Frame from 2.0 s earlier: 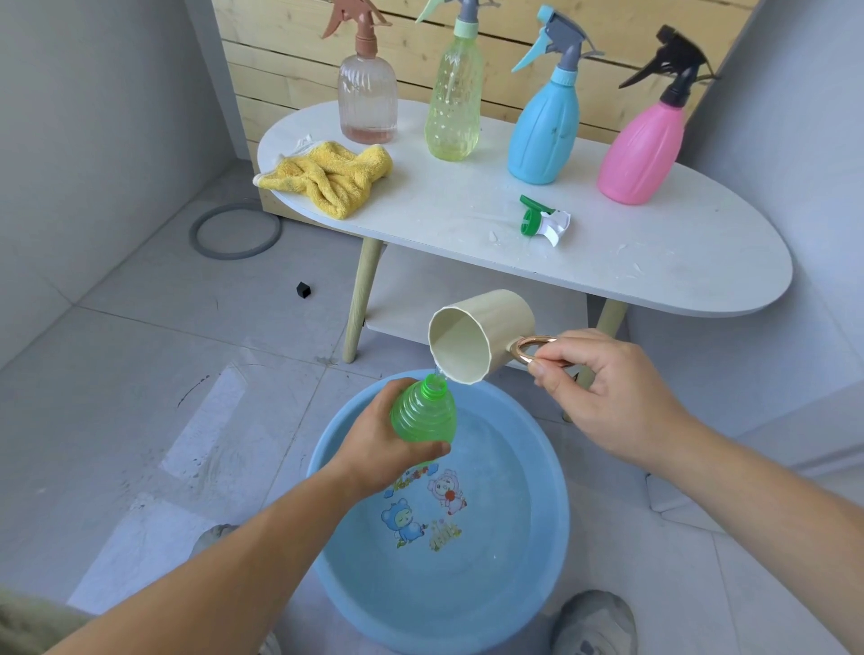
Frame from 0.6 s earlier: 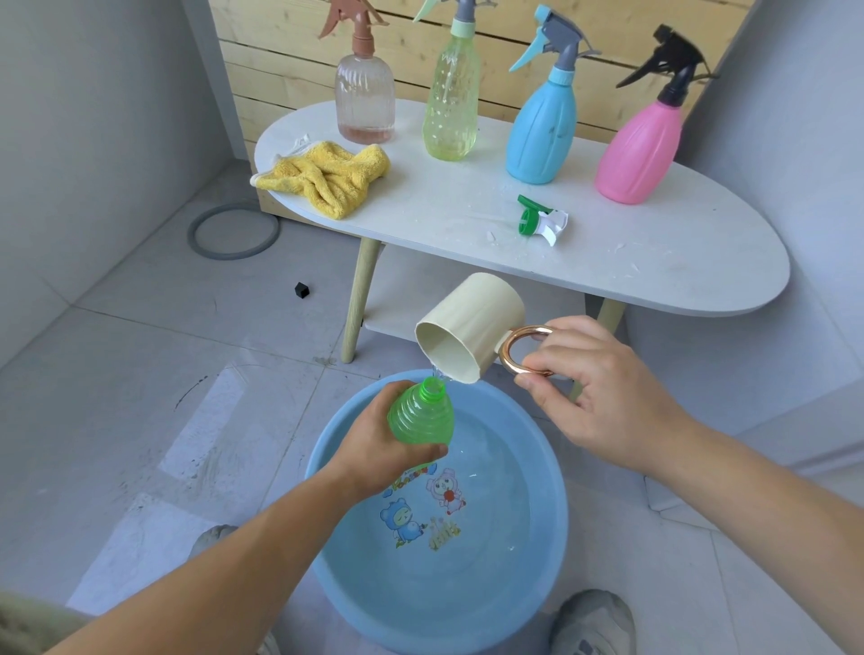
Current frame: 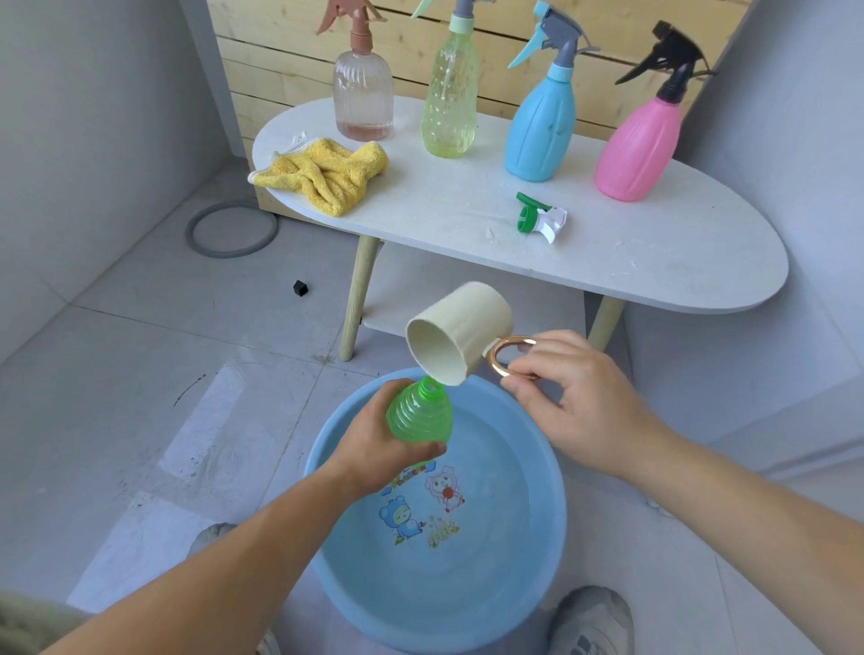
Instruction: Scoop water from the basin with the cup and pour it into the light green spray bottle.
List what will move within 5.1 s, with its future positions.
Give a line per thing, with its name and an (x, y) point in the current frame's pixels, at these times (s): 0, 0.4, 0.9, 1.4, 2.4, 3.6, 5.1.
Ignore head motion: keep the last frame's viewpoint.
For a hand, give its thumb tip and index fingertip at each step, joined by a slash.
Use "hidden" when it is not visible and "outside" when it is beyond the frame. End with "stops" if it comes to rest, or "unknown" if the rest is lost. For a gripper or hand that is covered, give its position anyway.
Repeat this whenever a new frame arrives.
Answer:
green ribbed spray bottle: (421, 413) (407, 433) (401, 441) (403, 440) (405, 428) (418, 419) (418, 420)
cream cup with ring handle: (459, 332) (466, 415) (466, 435) (462, 437) (473, 372) (468, 361) (470, 349)
left hand: (440, 448)/(420, 388) (427, 465)/(411, 413) (420, 472)/(404, 422) (420, 472)/(404, 422) (426, 458)/(410, 407) (438, 450)/(419, 394) (438, 452)/(418, 396)
right hand: (508, 374)/(509, 387) (493, 415)/(491, 437) (479, 453)/(489, 476) (475, 462)/(495, 481) (524, 379)/(524, 409) (522, 380)/(516, 398) (519, 375)/(527, 396)

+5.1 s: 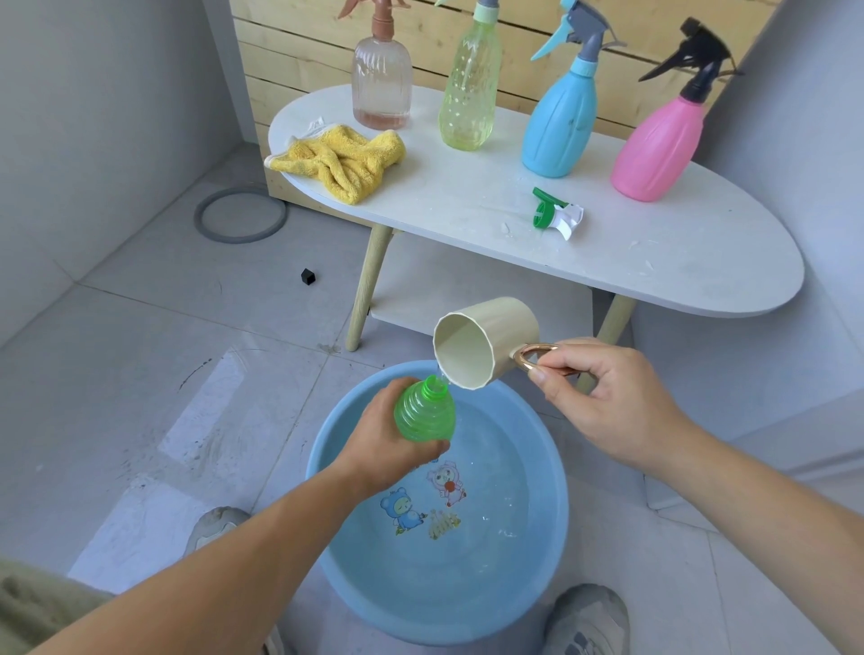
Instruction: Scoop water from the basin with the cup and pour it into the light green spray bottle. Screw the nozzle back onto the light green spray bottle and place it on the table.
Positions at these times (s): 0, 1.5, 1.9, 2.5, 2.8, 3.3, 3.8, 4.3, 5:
green ribbed spray bottle: (427, 412) (427, 416) (428, 416) (427, 414) (428, 412) (478, 363) (592, 219) (596, 213) (540, 186)
cream cup with ring handle: (485, 342) (477, 342) (476, 339) (462, 341) (493, 343) (577, 335) (735, 207) (713, 216) (736, 147)
left hand: (445, 444)/(427, 388) (447, 447)/(426, 388) (448, 446)/(425, 386) (448, 446)/(425, 384) (446, 443)/(431, 389) (496, 399)/(488, 336) (626, 254)/(607, 189) (619, 240)/(607, 194) (566, 212)/(551, 161)
right hand: (533, 370)/(540, 391) (526, 381)/(530, 397) (527, 380)/(530, 397) (519, 391)/(525, 401) (547, 358)/(543, 377) (642, 322)/(624, 348) (793, 203)/(775, 226) (764, 215)/(744, 234) (689, 109)/(674, 135)

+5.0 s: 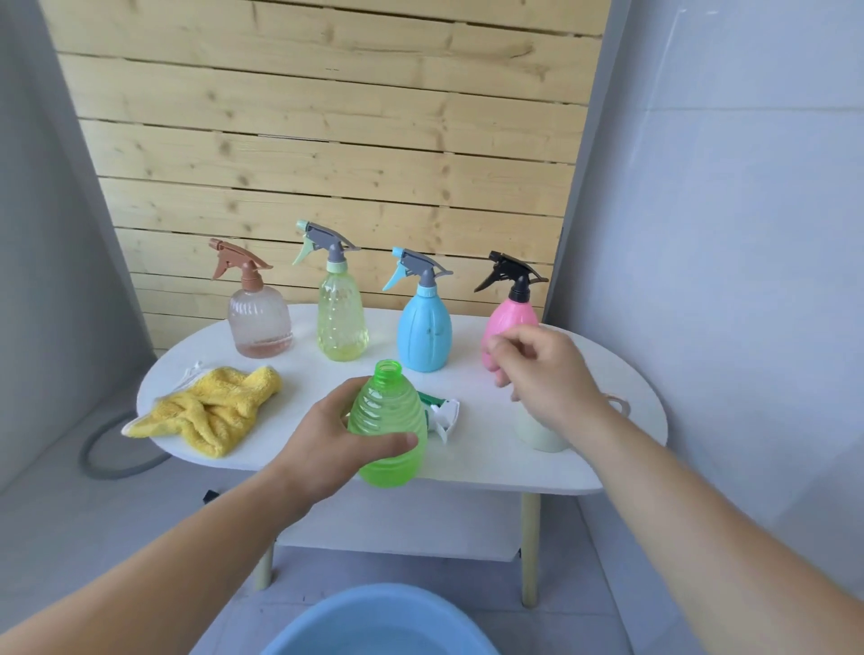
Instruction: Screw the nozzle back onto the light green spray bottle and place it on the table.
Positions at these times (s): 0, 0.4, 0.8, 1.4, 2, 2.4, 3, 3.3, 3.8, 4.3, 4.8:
green ribbed spray bottle: (389, 423) (357, 426) (345, 419) (378, 404) (382, 400) (383, 404) (383, 406) (383, 406) (383, 408) (386, 406) (390, 404)
white and green spray nozzle: (440, 416) (424, 409) (450, 355) (499, 265) (395, 302) (371, 323) (369, 324) (369, 327) (369, 328) (372, 327) (378, 326)
left hand: (414, 449)/(398, 393) (379, 446)/(363, 393) (367, 438)/(349, 387) (404, 417)/(377, 371) (403, 421)/(377, 368) (392, 433)/(373, 371) (395, 428)/(377, 373) (402, 427)/(375, 372) (407, 427)/(379, 372) (407, 429)/(379, 376) (403, 431)/(379, 379)
right hand: (494, 340)/(491, 360) (399, 427)/(418, 409) (422, 362)/(438, 349) (468, 307)/(471, 276) (386, 353)/(370, 315) (381, 349)/(349, 307) (373, 353)/(362, 307) (372, 354)/(362, 312) (360, 359)/(362, 320) (373, 361)/(374, 346) (382, 364)/(380, 342)

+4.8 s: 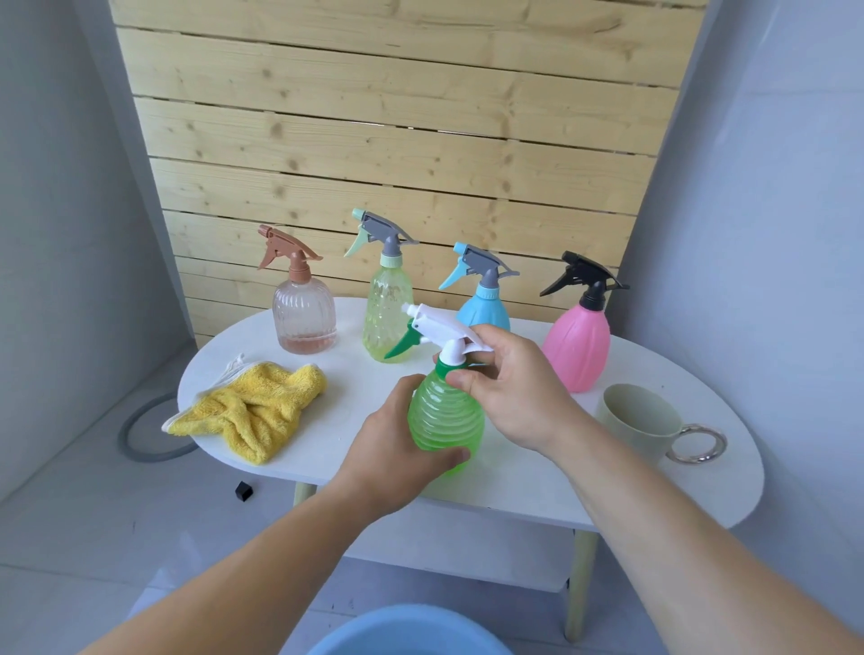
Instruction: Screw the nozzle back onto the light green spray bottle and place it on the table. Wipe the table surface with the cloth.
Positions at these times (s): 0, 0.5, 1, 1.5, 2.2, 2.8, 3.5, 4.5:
green ribbed spray bottle: (447, 419) (564, 335) (705, 341) (677, 366) (673, 368) (675, 361) stops
white and green spray nozzle: (443, 332) (570, 225) (725, 247) (699, 291) (687, 298) (694, 297) stops
yellow cloth: (252, 408) (252, 408) (252, 408) (252, 408) (252, 408) (252, 408) (279, 398) (423, 414)
left hand: (464, 453)/(438, 390) (601, 372)/(574, 309) (722, 332)/(709, 317) (689, 355)/(663, 332) (680, 356)/(640, 348) (500, 345)/(500, 352) (287, 433)/(287, 389) (449, 437)/(431, 424)
right hand: (447, 376)/(445, 350) (599, 302)/(581, 282) (725, 308)/(709, 306) (698, 339)/(687, 330) (694, 342)/(695, 324) (625, 335)/(613, 343) (519, 489)/(519, 457) (530, 499)/(516, 450)

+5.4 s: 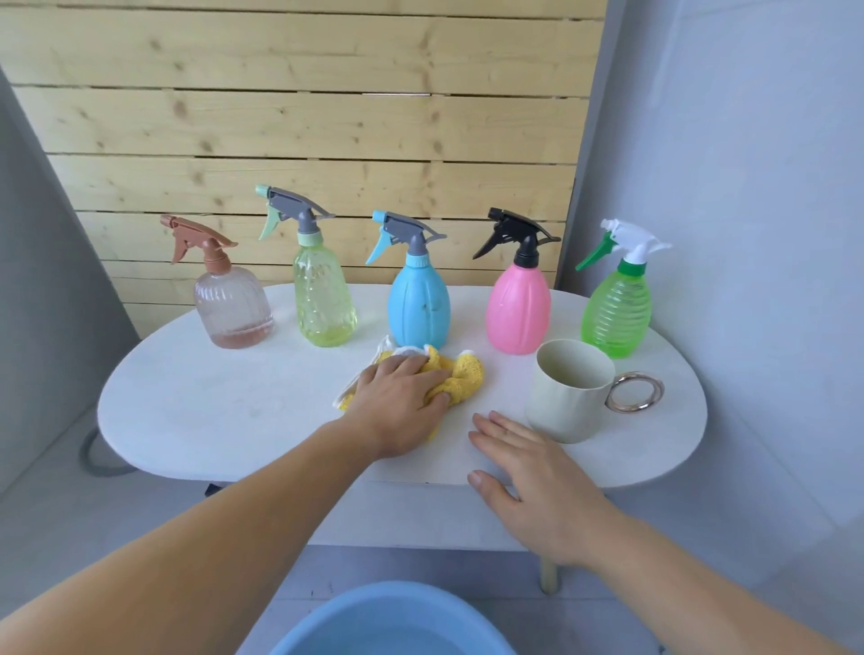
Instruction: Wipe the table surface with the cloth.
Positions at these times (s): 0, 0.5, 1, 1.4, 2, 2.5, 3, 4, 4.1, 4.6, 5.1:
cream cup with ring handle: (570, 389) (570, 389) (570, 389) (570, 389) (570, 389) (570, 389) (587, 346) (634, 331) (635, 331) (638, 321) (566, 384)
yellow cloth: (421, 381) (343, 401) (280, 380) (310, 371) (414, 384) (433, 418) (462, 417) (515, 394) (538, 390) (628, 418) (410, 411)
left hand: (443, 391)/(451, 368) (358, 422)/(368, 401) (329, 380)/(330, 364) (367, 365)/(360, 362) (457, 391)/(465, 369) (468, 427)/(474, 395) (483, 430)/(481, 401) (536, 392)/(528, 372) (563, 392)/(557, 374) (645, 445)/(638, 428) (429, 418)/(419, 412)
right hand: (468, 468)/(464, 420) (474, 477)/(462, 426) (466, 473)/(457, 427) (465, 473)/(455, 429) (469, 471)/(458, 429) (644, 366)/(632, 332) (662, 348)/(650, 353) (712, 344)/(696, 350) (712, 344)/(696, 349) (721, 337)/(697, 343) (639, 372)/(627, 378)

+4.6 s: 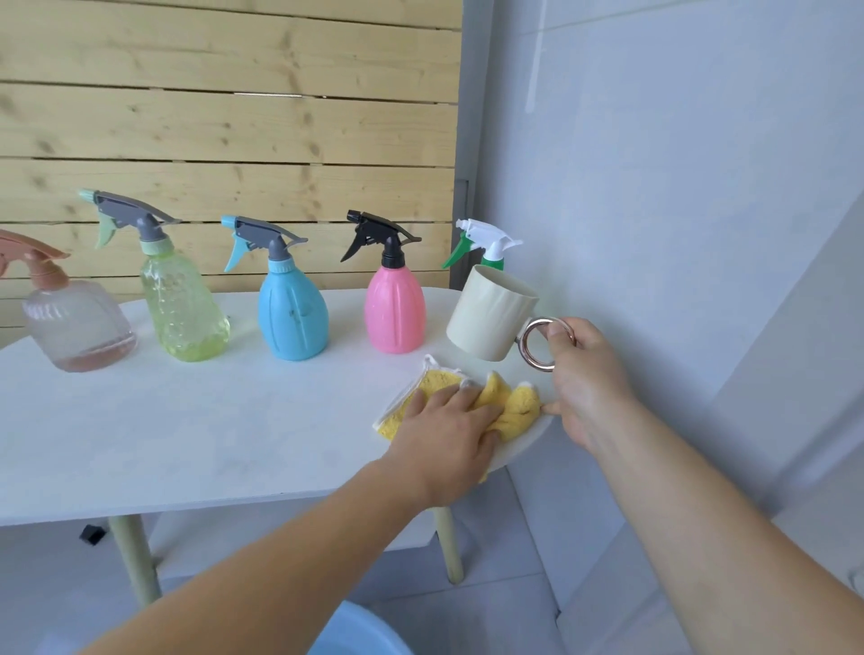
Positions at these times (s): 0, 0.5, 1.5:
cream cup with ring handle: (491, 313) (429, 379) (385, 391)
yellow cloth: (462, 406) (259, 415) (47, 428)
left hand: (494, 430)/(499, 414) (289, 427)/(286, 421) (55, 441)/(74, 421)
right hand: (555, 324)/(538, 330) (486, 362)/(475, 368) (256, 447)/(250, 451)

